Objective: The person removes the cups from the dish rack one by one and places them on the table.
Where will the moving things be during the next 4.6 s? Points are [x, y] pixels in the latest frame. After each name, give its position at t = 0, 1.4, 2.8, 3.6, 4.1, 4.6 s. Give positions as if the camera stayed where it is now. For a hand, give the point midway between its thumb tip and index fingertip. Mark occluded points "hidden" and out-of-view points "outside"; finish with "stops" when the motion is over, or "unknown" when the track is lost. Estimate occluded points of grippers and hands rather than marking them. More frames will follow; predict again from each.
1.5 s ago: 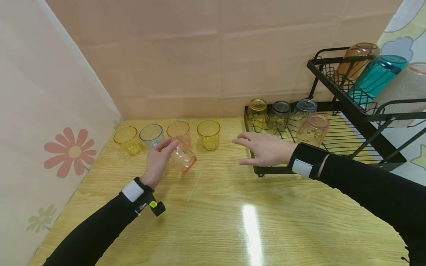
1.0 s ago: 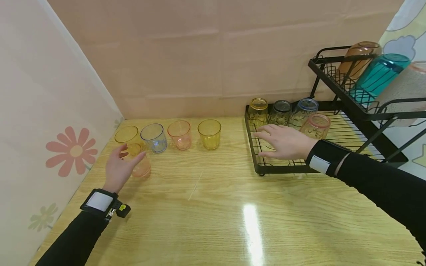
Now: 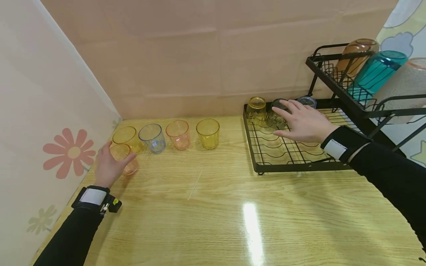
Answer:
pink transparent cup: hidden hidden [306, 119] [270, 115] [249, 114] [235, 118]
left hand: [122, 148] [208, 121] [251, 123] [255, 110] [231, 107] [221, 105]
right hand: [278, 120] [308, 107] [309, 103] [278, 98] [260, 99] [250, 105]

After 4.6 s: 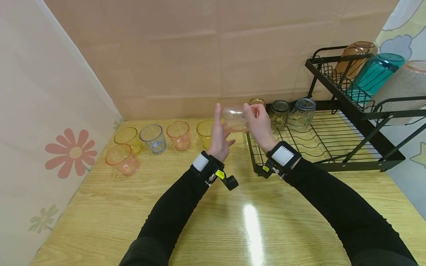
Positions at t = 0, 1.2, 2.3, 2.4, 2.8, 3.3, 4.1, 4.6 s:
pink transparent cup: [235, 119] [214, 146] [156, 160] stops
left hand: [222, 106] [210, 130] [160, 152] [159, 152] [156, 152] [157, 145] [200, 126] [224, 129]
right hand: [250, 106] [235, 141] [262, 138] [264, 135] [265, 120] [260, 107] [247, 99] [248, 100]

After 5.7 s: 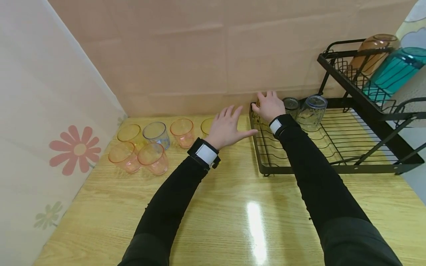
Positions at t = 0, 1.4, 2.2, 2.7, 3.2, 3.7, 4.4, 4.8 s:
yellow transparent cup: [262, 111] [273, 104] [262, 116] [245, 129] [219, 147] [189, 155] [184, 155] [183, 155]
left hand: [253, 118] [257, 95] [255, 104] [240, 112] [219, 133] [197, 145] [189, 147] [191, 145]
right hand: [260, 99] [291, 86] [277, 103] [258, 119] [263, 133] [275, 123] [280, 99] [281, 93]

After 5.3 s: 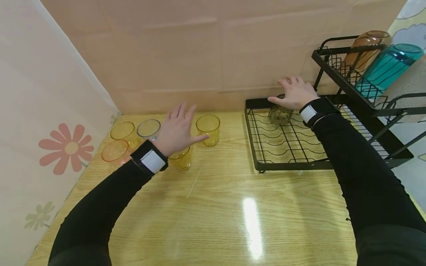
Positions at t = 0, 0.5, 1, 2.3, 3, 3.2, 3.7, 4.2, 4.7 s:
dark gray transparent cup: [280, 112] [280, 112] [278, 112] [280, 104] [291, 111] [284, 114] [268, 114] [242, 128] [219, 148]
left hand: [205, 121] [240, 112] [258, 115] [275, 110] [275, 105] [269, 105] [262, 105] [242, 114] [232, 137]
right hand: [277, 86] [273, 94] [276, 100] [291, 89] [309, 96] [299, 101] [281, 104] [263, 127] [264, 151]

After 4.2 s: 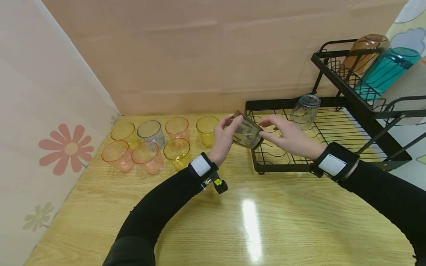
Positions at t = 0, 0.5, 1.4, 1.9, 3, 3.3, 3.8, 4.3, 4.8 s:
dark gray transparent cup: [246, 131] [223, 150] [212, 154] [214, 154] [215, 159] stops
blue transparent cup: [306, 112] [306, 112] [306, 112] [306, 112] [306, 112] [306, 112] [302, 113] [304, 110] [288, 108]
left hand: [242, 115] [232, 139] [221, 145] [221, 148] [239, 101] [247, 98] [262, 107] [269, 108] [275, 98]
right hand: [264, 128] [264, 152] [283, 127] [283, 110] [302, 93] [301, 95] [306, 101] [305, 93] [289, 88]

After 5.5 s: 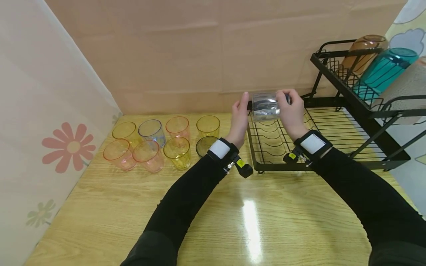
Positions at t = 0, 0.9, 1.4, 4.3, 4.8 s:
blue transparent cup: [267, 106] [241, 123] [216, 140] [112, 177] [112, 177]
left hand: [247, 95] [234, 108] [211, 125] [107, 157] [113, 139]
right hand: [282, 92] [252, 109] [235, 131] unknown

